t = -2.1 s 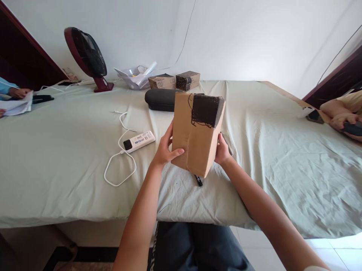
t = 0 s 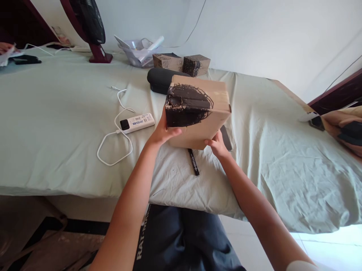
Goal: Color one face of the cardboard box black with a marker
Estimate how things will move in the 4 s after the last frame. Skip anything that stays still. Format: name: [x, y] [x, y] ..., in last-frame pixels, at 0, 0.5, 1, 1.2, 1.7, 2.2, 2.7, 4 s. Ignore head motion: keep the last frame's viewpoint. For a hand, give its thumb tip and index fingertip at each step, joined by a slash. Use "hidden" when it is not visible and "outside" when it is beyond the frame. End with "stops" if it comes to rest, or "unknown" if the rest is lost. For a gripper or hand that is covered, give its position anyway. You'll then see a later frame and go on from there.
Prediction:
cardboard box with black-colored corner: [197, 111] [187, 108] [179, 106] [178, 101] [179, 99] [175, 97] [174, 99] [177, 102]
black marker: [193, 161] [197, 140] [204, 139] [207, 133] [174, 136] [166, 127] [184, 127] [217, 112]
right hand: [206, 137]/[207, 115] [195, 140]/[192, 141] [202, 142]/[207, 125] [208, 130]/[224, 111] [176, 134]/[183, 130] [171, 118]/[169, 119] [185, 116]/[185, 122] [197, 116]/[199, 120]

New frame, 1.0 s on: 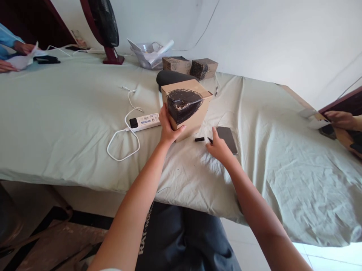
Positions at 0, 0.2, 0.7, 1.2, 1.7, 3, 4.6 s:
cardboard box with black-colored corner: [187, 108] [186, 103] [187, 101] [183, 99] [182, 100] [186, 103] [186, 106]
black marker: [210, 141] [215, 135] [194, 136] [181, 128] [199, 129] [227, 117] [216, 117]
left hand: [186, 126]/[163, 104] [188, 128]/[166, 105] [193, 125]/[171, 106] [184, 118]/[172, 107] [190, 123]/[169, 107] [187, 128]/[170, 108] [187, 125]/[164, 106]
right hand: [207, 144]/[213, 127] [214, 133]/[232, 115] [185, 134]/[191, 130] [180, 119]/[178, 120] [194, 118]/[194, 123] [206, 118]/[208, 122] [197, 115]/[199, 116]

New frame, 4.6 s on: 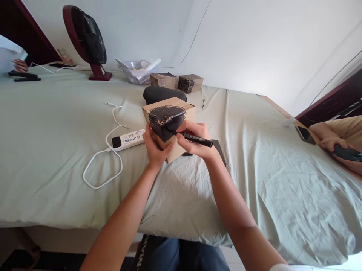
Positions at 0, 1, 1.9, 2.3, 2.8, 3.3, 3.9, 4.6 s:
cardboard box with black-colored corner: [169, 124] [166, 118] [168, 125] [174, 124] stops
black marker: [196, 139] [181, 154] [211, 131] [190, 160] [198, 166] [200, 168] [200, 175] [188, 163]
black marker cap: [187, 154] [187, 154] [187, 154] [185, 154] [191, 156] [185, 154] [184, 154] [176, 146]
left hand: [173, 143]/[148, 124] [167, 139]/[147, 126] [168, 143]/[147, 122] [165, 138]/[158, 123] [177, 152]/[174, 147] [185, 146]/[184, 151] [185, 144]/[183, 151] [174, 138]/[173, 144]
right hand: [179, 135]/[181, 137] [171, 142]/[174, 148] [203, 128]/[199, 125] [191, 160]/[186, 156] [193, 162]/[192, 159] [193, 166]/[192, 162] [192, 171]/[187, 164] [186, 170]/[195, 175]

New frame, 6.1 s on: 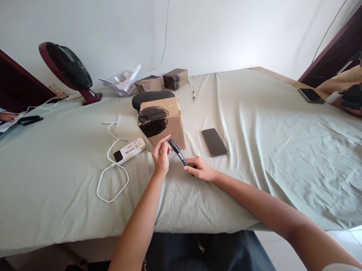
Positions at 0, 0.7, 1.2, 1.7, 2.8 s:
black marker: [179, 154] [182, 153] [180, 158] [194, 154] [201, 169]
black marker cap: [173, 145] [176, 143] [170, 147] [162, 147] [183, 153]
left hand: [166, 141]/[171, 137] [172, 146]/[177, 149] [171, 143]/[169, 150] [165, 143]/[155, 152] [180, 148]/[182, 150]
right hand: [182, 168]/[193, 170] [183, 168]/[195, 169] [182, 167]/[193, 170] [187, 163]/[192, 165] [191, 165]/[185, 160]

